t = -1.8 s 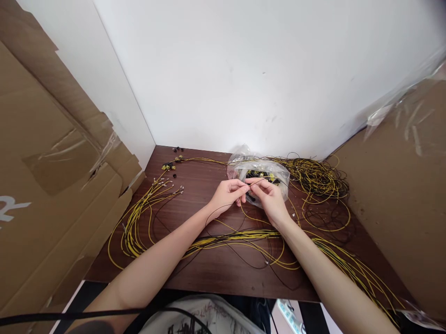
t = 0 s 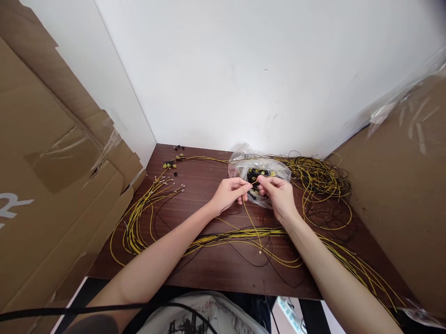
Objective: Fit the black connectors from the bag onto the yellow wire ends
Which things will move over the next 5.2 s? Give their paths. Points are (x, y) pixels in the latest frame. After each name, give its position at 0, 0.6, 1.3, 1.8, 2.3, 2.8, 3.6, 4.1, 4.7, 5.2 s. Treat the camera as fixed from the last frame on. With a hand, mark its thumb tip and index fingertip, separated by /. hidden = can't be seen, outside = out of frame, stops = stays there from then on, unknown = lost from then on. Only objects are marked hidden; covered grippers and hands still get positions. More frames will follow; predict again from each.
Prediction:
right hand: (258, 178)/(258, 184) (260, 177)/(263, 189) (264, 175)/(264, 181) (265, 175)/(267, 182) (267, 173)/(269, 179) (277, 169)/(278, 176) (269, 172)/(264, 182) (278, 168)/(274, 178) (278, 168)/(276, 176) (289, 164)/(284, 174)

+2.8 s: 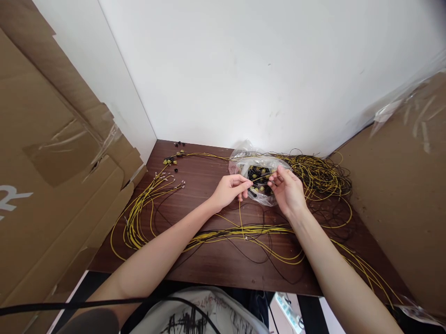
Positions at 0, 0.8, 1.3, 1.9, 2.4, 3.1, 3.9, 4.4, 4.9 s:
yellow and black wire pair: (262, 177) (258, 180) (262, 179) (262, 178) (262, 179) (255, 181) (254, 182) (252, 182) (257, 180)
right hand: (278, 166)/(279, 174) (270, 169)/(265, 179) (279, 165)/(275, 175) (280, 165)/(277, 173) (291, 161)/(285, 171) (257, 180)/(259, 173) (258, 181)/(259, 176) (254, 183)/(255, 180) (264, 175)/(266, 173)

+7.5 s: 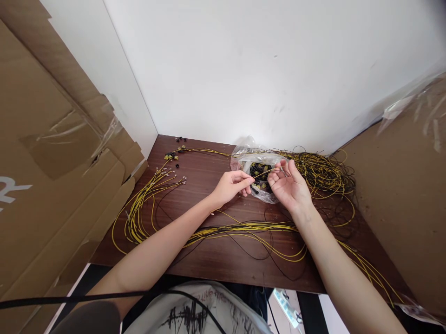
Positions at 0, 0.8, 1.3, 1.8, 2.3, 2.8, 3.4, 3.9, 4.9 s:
right hand: (288, 160)/(282, 162) (259, 177)/(260, 174) (262, 174)/(263, 173) (261, 175)/(261, 174) (266, 172)/(266, 172) (267, 171)/(267, 171) (263, 175)/(263, 175) (261, 175)/(260, 177) (268, 169)/(269, 173)

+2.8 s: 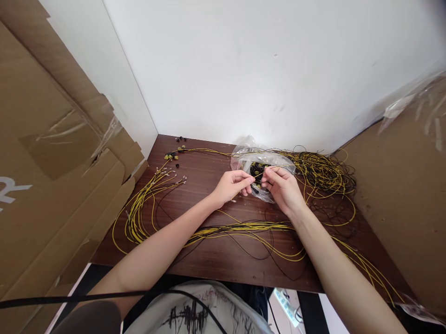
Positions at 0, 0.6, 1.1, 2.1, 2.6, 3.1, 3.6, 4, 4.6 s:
right hand: (267, 171)/(267, 171) (263, 174)/(263, 174) (261, 175)/(261, 177) (268, 169)/(269, 173) (265, 173)/(269, 174) (260, 177)/(258, 172) (264, 173)/(263, 170) (262, 173)/(262, 173) (262, 174)/(264, 169)

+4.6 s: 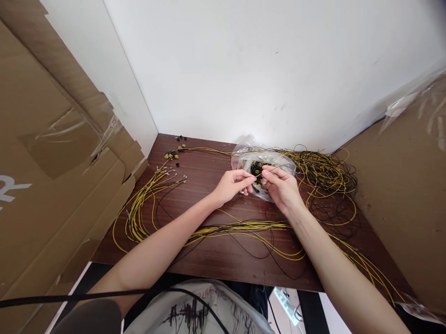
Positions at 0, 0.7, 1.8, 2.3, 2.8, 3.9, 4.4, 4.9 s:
right hand: (262, 173)/(264, 169) (262, 174)/(264, 169) (270, 169)/(273, 167) (268, 170)/(270, 168) (264, 174)/(265, 169) (262, 175)/(263, 171) (264, 174)/(266, 169) (267, 171)/(268, 171)

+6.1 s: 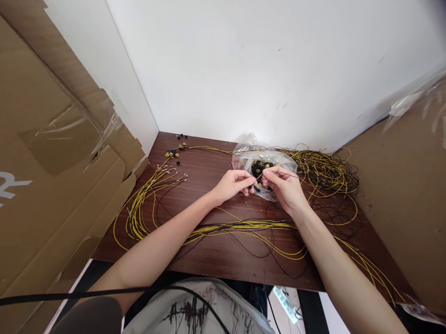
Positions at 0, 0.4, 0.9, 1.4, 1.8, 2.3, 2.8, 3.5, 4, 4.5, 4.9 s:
yellow and black wire pair: (259, 176) (259, 176) (260, 176) (250, 178) (250, 178) (251, 177) (252, 178) (256, 175) stops
left hand: (259, 180)/(256, 186) (259, 180)/(256, 186) (260, 181)/(257, 186) (250, 169)/(250, 172) (253, 172)/(251, 173) (255, 179)/(253, 174) (255, 180)/(252, 174) (256, 180)/(257, 180) stops
right hand: (264, 173)/(264, 173) (262, 173)/(263, 178) (264, 171)/(265, 178) (251, 182)/(251, 182) (252, 180)/(251, 181) (254, 180)/(253, 181) (254, 181)/(252, 183) (257, 174)/(256, 175) (257, 175)/(254, 177) (259, 173)/(255, 174) (259, 172)/(255, 173)

